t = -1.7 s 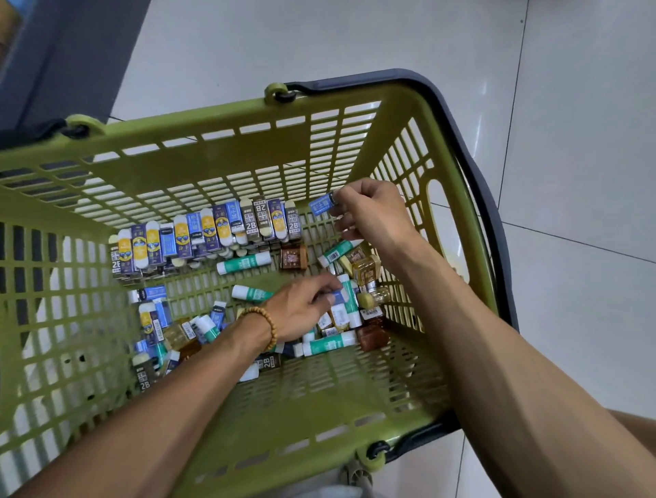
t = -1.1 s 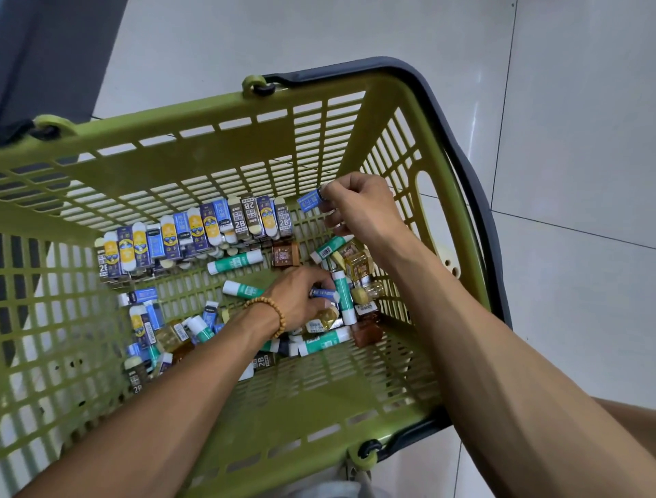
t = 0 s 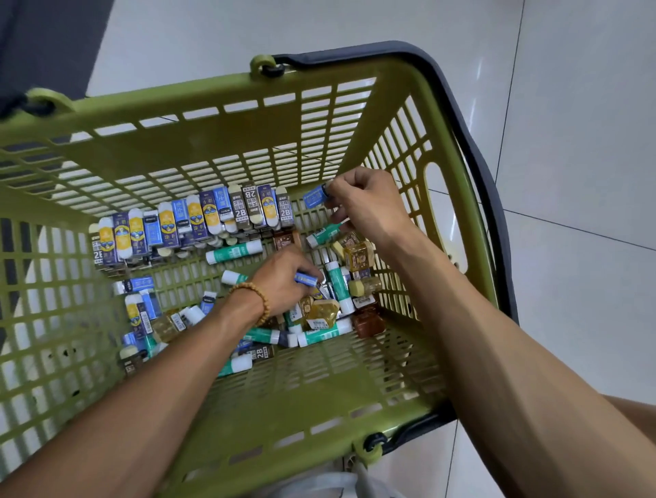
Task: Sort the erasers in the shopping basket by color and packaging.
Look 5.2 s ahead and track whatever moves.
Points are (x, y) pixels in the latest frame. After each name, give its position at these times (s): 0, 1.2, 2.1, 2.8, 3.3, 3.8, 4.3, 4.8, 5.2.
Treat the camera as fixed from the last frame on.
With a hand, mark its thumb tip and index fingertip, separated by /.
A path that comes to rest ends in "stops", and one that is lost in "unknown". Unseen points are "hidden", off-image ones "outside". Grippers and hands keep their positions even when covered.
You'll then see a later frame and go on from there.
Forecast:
blue-sleeved eraser: (315, 196) (314, 195) (315, 194) (314, 195) (317, 195) (278, 204) (265, 202) (259, 203) (253, 204)
blue-sleeved eraser: (306, 279) (337, 272) (332, 276) (341, 281) (316, 267) (216, 279) (182, 278) (137, 276) (99, 323)
blue-sleeved eraser: hidden hidden hidden hidden hidden (245, 300) (215, 292) (172, 283) (125, 315)
purple and yellow eraser: hidden hidden hidden hidden (343, 290) (260, 286) (227, 271) (161, 265) (123, 235)
green and white glue stick: (339, 286) (337, 301) (317, 294) (317, 294) (317, 294) (317, 294) (317, 294) (317, 294) hidden
left hand: (314, 288)/(322, 279) (346, 273)/(341, 254) (334, 288)/(336, 272) (348, 297)/(344, 272) (333, 281)/(327, 278) (242, 284)/(241, 288) (210, 278)/(209, 278) (161, 269)/(161, 271) (108, 309)/(125, 314)
right hand: (333, 186)/(329, 195) (334, 186)/(332, 194) (331, 186)/(330, 193) (333, 187)/(330, 193) (334, 187)/(332, 194) (292, 191)/(295, 206) (268, 198)/(269, 195) (179, 249)/(188, 265) (145, 244)/(132, 229)

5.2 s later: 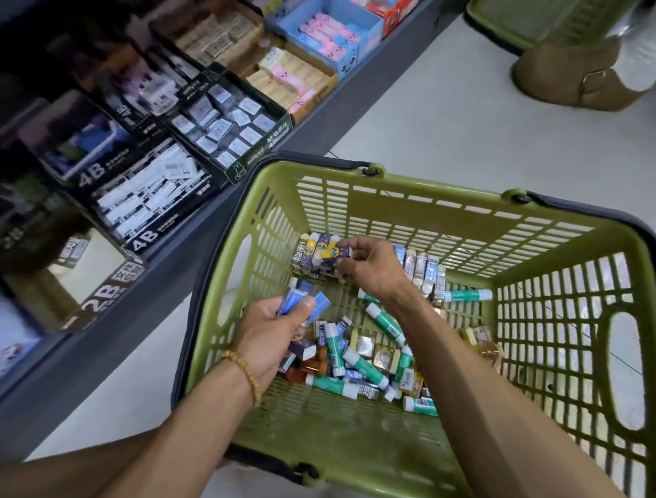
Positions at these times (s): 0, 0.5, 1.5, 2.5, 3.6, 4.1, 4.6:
blue-sleeved eraser: (293, 302) (283, 299) (283, 296) (307, 246) stops
blue-sleeved eraser: (318, 306) (306, 297) (303, 294) (286, 282) (306, 292) (375, 280) (403, 280)
purple and yellow eraser: (333, 252) (326, 243) (298, 248) stops
purple and yellow eraser: hidden hidden hidden (311, 303) (316, 250) stops
left hand: (312, 297)/(316, 305) (302, 292)/(307, 299) (301, 290)/(305, 293) (306, 272)/(307, 283) (311, 305)/(309, 291) (349, 325)/(347, 311) (342, 370)/(352, 327)
right hand: (337, 263)/(335, 249) (322, 239)/(340, 248) (307, 244)/(307, 253) (321, 260)/(328, 291) (320, 241)/(322, 260) (379, 276)/(380, 283) (407, 274)/(409, 280)

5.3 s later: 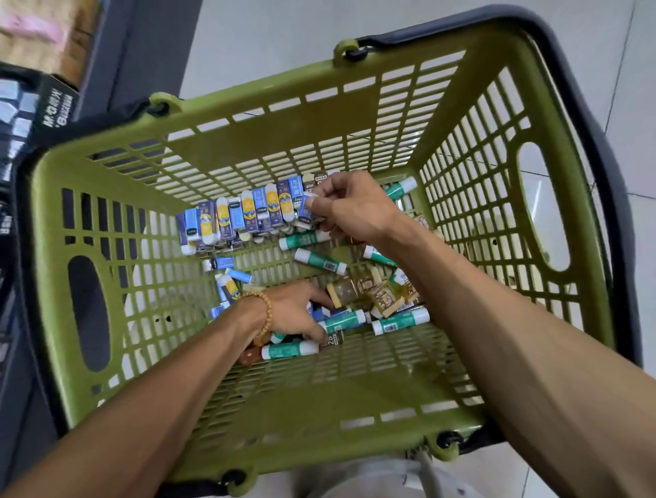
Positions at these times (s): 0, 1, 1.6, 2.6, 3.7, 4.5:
blue-sleeved eraser: (306, 208) (315, 204) (318, 207) (229, 213) (215, 218) (215, 218)
blue-sleeved eraser: hidden (355, 320) (340, 327) (239, 277) (239, 216) (229, 217)
blue-sleeved eraser: hidden hidden (357, 339) (224, 282) (202, 259) (243, 211)
blue-sleeved eraser: hidden hidden hidden (221, 292) (207, 273) (219, 267)
green and white glue stick: (341, 321) (371, 338) (386, 323) stops
left hand: (329, 337)/(336, 306) (361, 325)/(361, 314) (354, 348)/(350, 334) (239, 296)/(240, 298) (221, 269)/(220, 277) (226, 268)/(237, 268)
right hand: (307, 201)/(313, 206) (315, 197)/(320, 204) (319, 202)/(324, 209) (233, 205)/(236, 216) (237, 208)/(246, 205) (242, 197)/(247, 204)

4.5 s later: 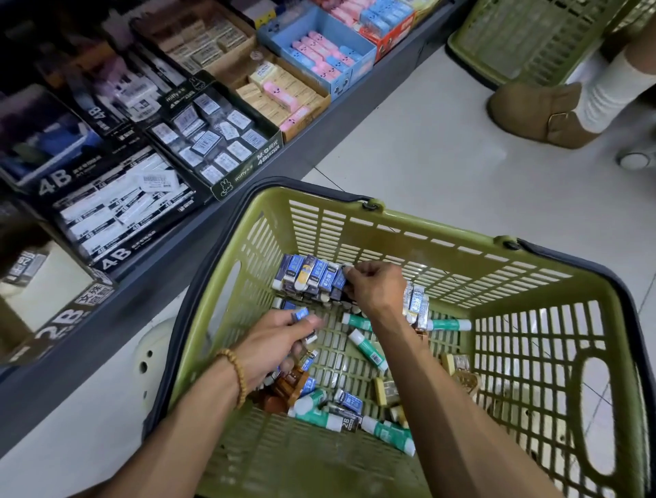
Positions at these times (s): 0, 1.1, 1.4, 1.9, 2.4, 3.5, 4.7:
blue-sleeved eraser: (300, 313) (354, 279) stops
blue-sleeved eraser: (310, 337) (312, 346) (309, 342) (327, 324) (402, 319) (425, 322) (367, 280)
black 2B eraser: (347, 422) (347, 422) (347, 422) (347, 422) (347, 422) hidden (322, 338)
left hand: (320, 321)/(324, 324) (317, 331)/(317, 312) (311, 332)/(304, 308) (324, 326)/(321, 311) (378, 358)/(373, 336) (355, 424)/(361, 403) (327, 323)/(332, 314)
right hand: (342, 267)/(344, 275) (373, 290)/(372, 290) (359, 276)/(364, 277) (352, 286)/(350, 303) (405, 324)/(404, 331) (431, 325)/(426, 331) (367, 279)/(369, 286)

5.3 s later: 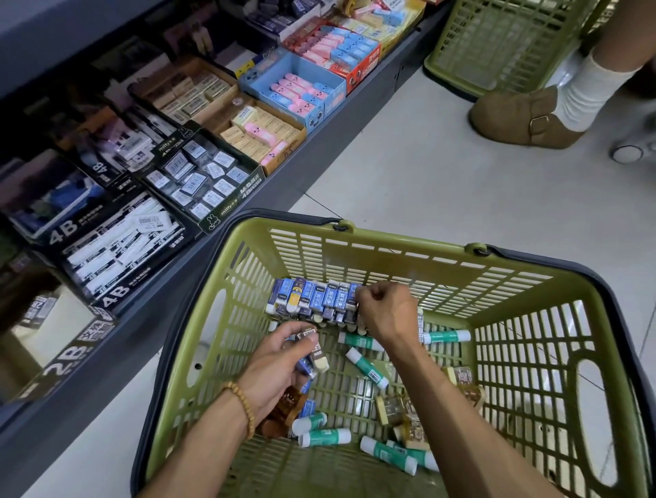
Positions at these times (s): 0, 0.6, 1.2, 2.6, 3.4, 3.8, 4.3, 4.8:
black 2B eraser: (315, 350) (347, 322) (366, 306) stops
purple and yellow eraser: (306, 366) (331, 344) (328, 343) (376, 306) stops
blue-sleeved eraser: hidden (322, 358) (314, 358) (327, 348) (330, 335) (360, 333) (374, 329) (373, 331)
left hand: (320, 335)/(321, 326) (327, 339)/(333, 321) (322, 337)/(324, 327) (330, 357)/(327, 335) (318, 347)/(315, 335) (307, 395)/(304, 336) (314, 418)/(318, 364) (306, 418)/(313, 384)
right hand: (362, 290)/(360, 311) (344, 326)/(346, 328) (368, 300)/(369, 316) (377, 301)/(379, 313) (338, 340)/(343, 343) (366, 335)/(370, 339) (380, 333)/(385, 335) (380, 336)/(384, 336)

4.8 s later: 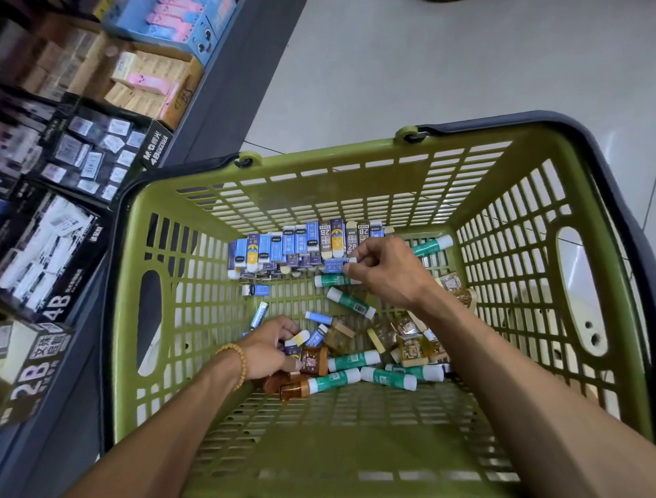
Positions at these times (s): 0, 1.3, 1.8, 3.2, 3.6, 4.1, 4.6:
blue-sleeved eraser: (336, 266) (358, 247) (348, 239) stops
blue-sleeved eraser: hidden hidden (323, 270) (361, 231) stops
blue-sleeved eraser: hidden (323, 310) (316, 305) (373, 261) (379, 234) (373, 229) (371, 230)
purple and yellow eraser: hidden (304, 309) (292, 280) (331, 273) (331, 293) (323, 290) (264, 265)
purple and yellow eraser: hidden (303, 301) (285, 277) (321, 267) (318, 274) (307, 286) (234, 308)
left hand: (300, 366)/(303, 333) (317, 315)/(310, 309) (318, 292)/(315, 277) (351, 283)/(342, 270) (339, 279)/(340, 275) (329, 282)/(330, 279) (258, 301)/(268, 305)
right hand: (346, 269)/(350, 268) (366, 240)/(368, 246) (354, 224)/(351, 237) (384, 261)/(381, 267) (387, 228)/(388, 235) (377, 220)/(383, 244) (271, 244)/(280, 261)

